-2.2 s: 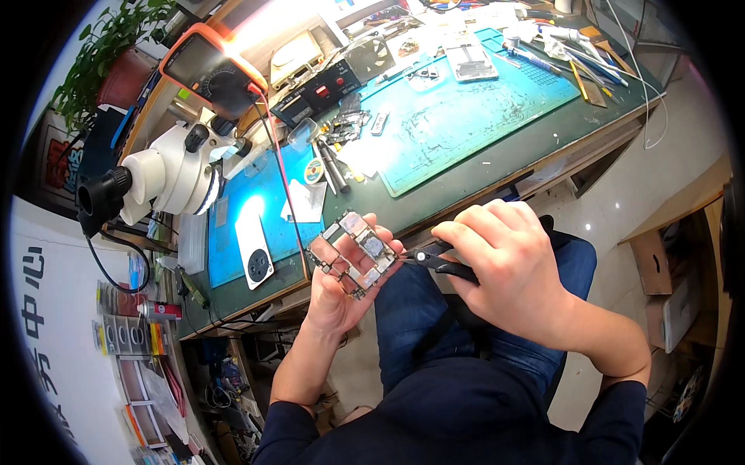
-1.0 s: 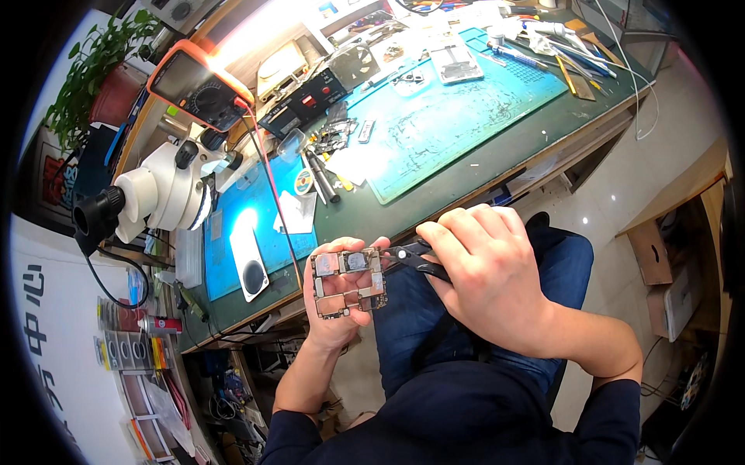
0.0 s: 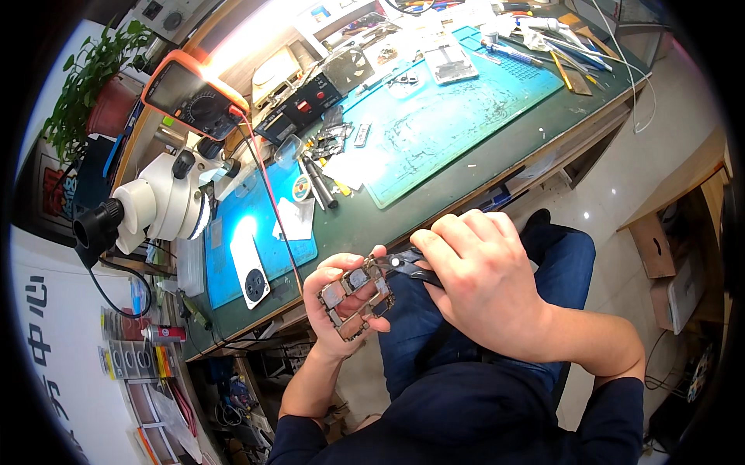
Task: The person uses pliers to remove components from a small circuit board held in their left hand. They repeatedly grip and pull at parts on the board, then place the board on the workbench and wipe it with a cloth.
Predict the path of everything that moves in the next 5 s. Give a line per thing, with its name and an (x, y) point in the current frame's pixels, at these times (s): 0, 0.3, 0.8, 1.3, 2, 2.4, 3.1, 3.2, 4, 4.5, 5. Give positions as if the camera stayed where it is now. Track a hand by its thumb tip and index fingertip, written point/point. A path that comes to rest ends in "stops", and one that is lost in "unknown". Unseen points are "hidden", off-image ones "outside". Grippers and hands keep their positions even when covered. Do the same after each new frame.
small phone circuit board: (357, 299) (358, 300) (370, 314) (350, 304) (362, 304) (361, 304) (364, 285) (365, 285) (368, 283) stops
black cutting pliers: (414, 266) (415, 267) (427, 246) (415, 273) (417, 271) (415, 272) (430, 292) stops
left hand: (386, 338)/(335, 271) (387, 340)/(337, 272) (380, 352)/(340, 278) (377, 348)/(326, 274) (397, 346)/(339, 280) (390, 343)/(335, 268) (327, 297)/(385, 254) (327, 297)/(385, 254) (330, 290)/(386, 252) (340, 294)/(388, 252) (336, 291)/(387, 253)
right hand: (438, 264)/(434, 245) (438, 262)/(438, 251) (453, 259)/(441, 231) (439, 269)/(434, 247) (440, 282)/(428, 243) (440, 285)/(429, 248) (457, 278)/(450, 264) (455, 278)/(452, 266) (450, 279)/(449, 265) (451, 278)/(453, 266) (459, 282)/(453, 268)

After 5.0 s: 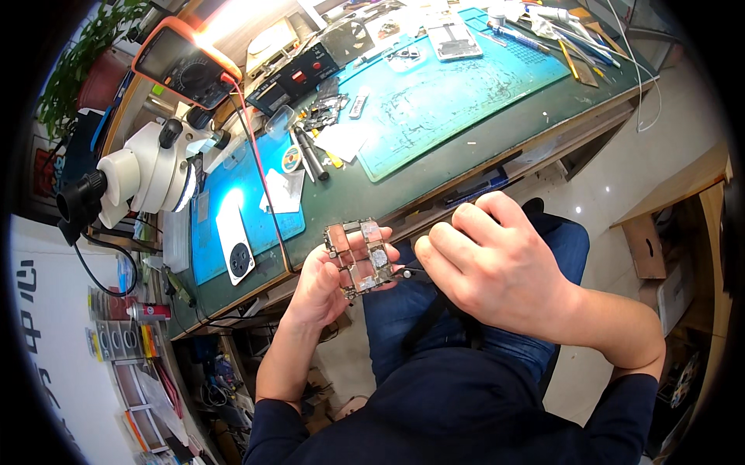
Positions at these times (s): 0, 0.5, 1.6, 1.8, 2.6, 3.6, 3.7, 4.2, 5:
small phone circuit board: (359, 257) (357, 251) (360, 245) (356, 238) (342, 233) (343, 245) (343, 244) (337, 248) (355, 273)
black cutting pliers: (421, 274) (420, 269) (423, 265) (423, 257) (421, 248) (425, 258) (425, 257) (427, 251) (428, 250)
left hand: (323, 266)/(378, 229) (319, 254)/(378, 223) (329, 249)/(378, 217) (323, 241)/(373, 211) (299, 244)/(355, 201) (300, 265)/(345, 195) (302, 264)/(349, 195) (325, 291)/(344, 200) (381, 332)/(335, 213)
right hand: (454, 262)/(448, 247) (449, 255)/(458, 253) (452, 253)/(465, 256) (453, 247)/(465, 249) (450, 242)/(440, 215) (450, 250)/(454, 247) (450, 250)/(454, 247) (441, 257)/(439, 230) (399, 264)/(390, 260)

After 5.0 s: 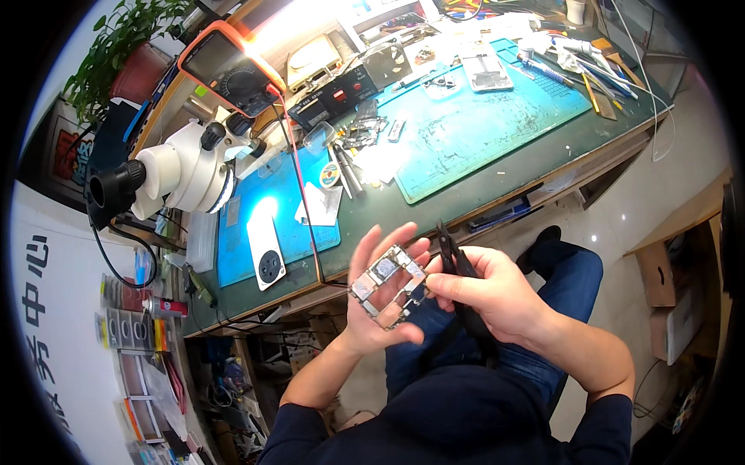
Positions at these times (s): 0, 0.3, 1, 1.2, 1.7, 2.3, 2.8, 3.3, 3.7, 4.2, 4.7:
small phone circuit board: (390, 287) (396, 306) (388, 305) (390, 305) (397, 301) (398, 295) (403, 297) (410, 300) (412, 305) (406, 301) (408, 308)
black cutting pliers: (459, 270) (454, 274) (420, 288) (420, 288) (423, 285) (423, 284) (429, 284) (440, 283) (454, 280) (440, 284) (443, 288)
left hand: (411, 343)/(374, 231) (374, 365)/(404, 256) (398, 365)/(381, 265) (402, 364)/(384, 264) (424, 349)/(387, 263) (432, 343)/(381, 263) (428, 342)/(394, 261) (429, 343)/(403, 260) (415, 352)/(415, 264) (402, 352)/(406, 255) (408, 360)/(408, 264)
right hand: (432, 281)/(423, 278) (431, 288)/(422, 279) (443, 285)/(437, 262) (446, 289)/(432, 258) (446, 286)/(451, 277) (447, 290)/(437, 263) (453, 287)/(450, 274) (460, 291)/(454, 270) (470, 287)/(469, 276) (458, 286)/(463, 278) (458, 298)/(467, 286)

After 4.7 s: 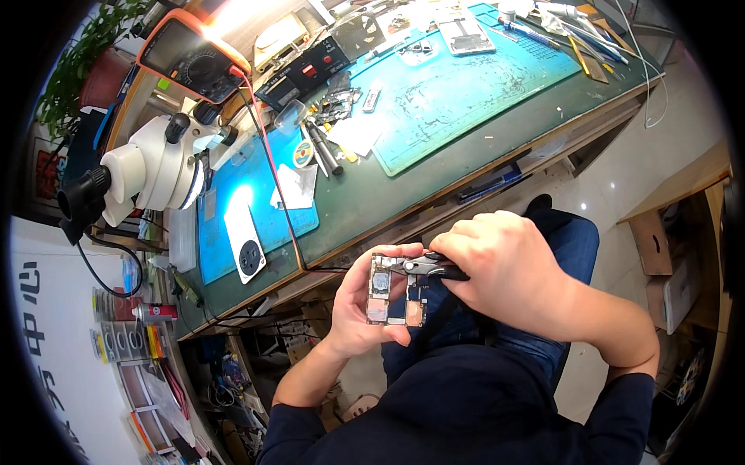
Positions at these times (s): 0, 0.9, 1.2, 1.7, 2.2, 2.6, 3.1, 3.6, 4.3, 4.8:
small phone circuit board: (397, 291) (407, 295) (408, 293) (409, 293) (408, 296) (407, 299) (408, 300) (406, 297) (411, 308) (414, 309)
black cutting pliers: (434, 266) (448, 266) (439, 269) (437, 269) (436, 266) (453, 267) (460, 264) (441, 269) (457, 275) (458, 274)
left hand: (402, 349)/(394, 242) (400, 352)/(409, 246) (414, 352)/(404, 247) (418, 351)/(404, 247) unknown
right hand: (451, 276)/(460, 263) (459, 272)/(463, 261) (458, 280)/(453, 256) (462, 268)/(464, 261) (462, 272)/(457, 252) (461, 277)/(466, 263) (459, 280)/(458, 265) (469, 263)/(472, 258) (468, 283)/(470, 270) (466, 285)/(464, 268)

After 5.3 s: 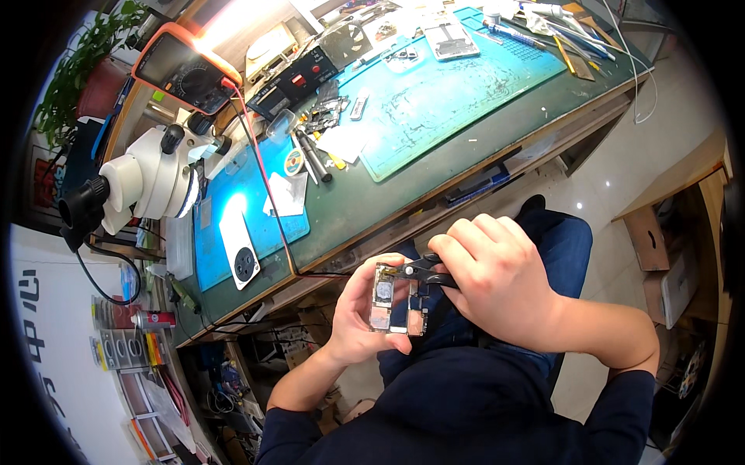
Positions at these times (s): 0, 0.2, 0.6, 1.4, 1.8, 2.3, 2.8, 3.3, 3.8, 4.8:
black cutting pliers: (428, 272) (429, 273) (446, 272) (446, 269) (427, 264) (429, 269) (441, 274) (431, 269) (434, 282) (443, 274)
left hand: (404, 358)/(396, 256) (404, 357)/(394, 255) (391, 370)/(404, 261) (387, 360)/(405, 256) (398, 337)/(392, 249) (408, 346)/(393, 250) (389, 363)/(400, 258) (401, 344)/(394, 249) (419, 359)/(410, 270) (392, 361)/(404, 259)
right hand: (454, 266)/(459, 262) (453, 271)/(458, 263) (455, 283)/(446, 264) (452, 280)/(449, 263) (458, 255)/(458, 250) (455, 268)/(453, 255) (452, 283)/(452, 265) (451, 267)/(457, 260) (456, 267)/(449, 252) (454, 289)/(459, 268)

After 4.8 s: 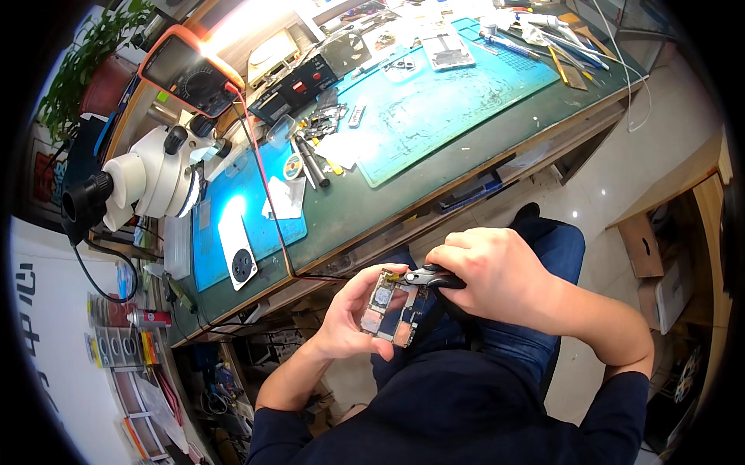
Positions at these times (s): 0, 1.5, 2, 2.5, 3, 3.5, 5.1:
left hand: (385, 360)/(398, 262) (369, 353)/(403, 262) (366, 338)/(404, 260) (367, 338)/(403, 256) (346, 330)/(413, 271) (360, 321)/(405, 256) (334, 304)/(410, 260)
right hand: (446, 291)/(452, 271) (448, 289)/(447, 269) (448, 284)/(450, 266) (448, 276)/(451, 255) (451, 290)/(452, 277) (457, 267)/(463, 262) (458, 274)/(465, 267)

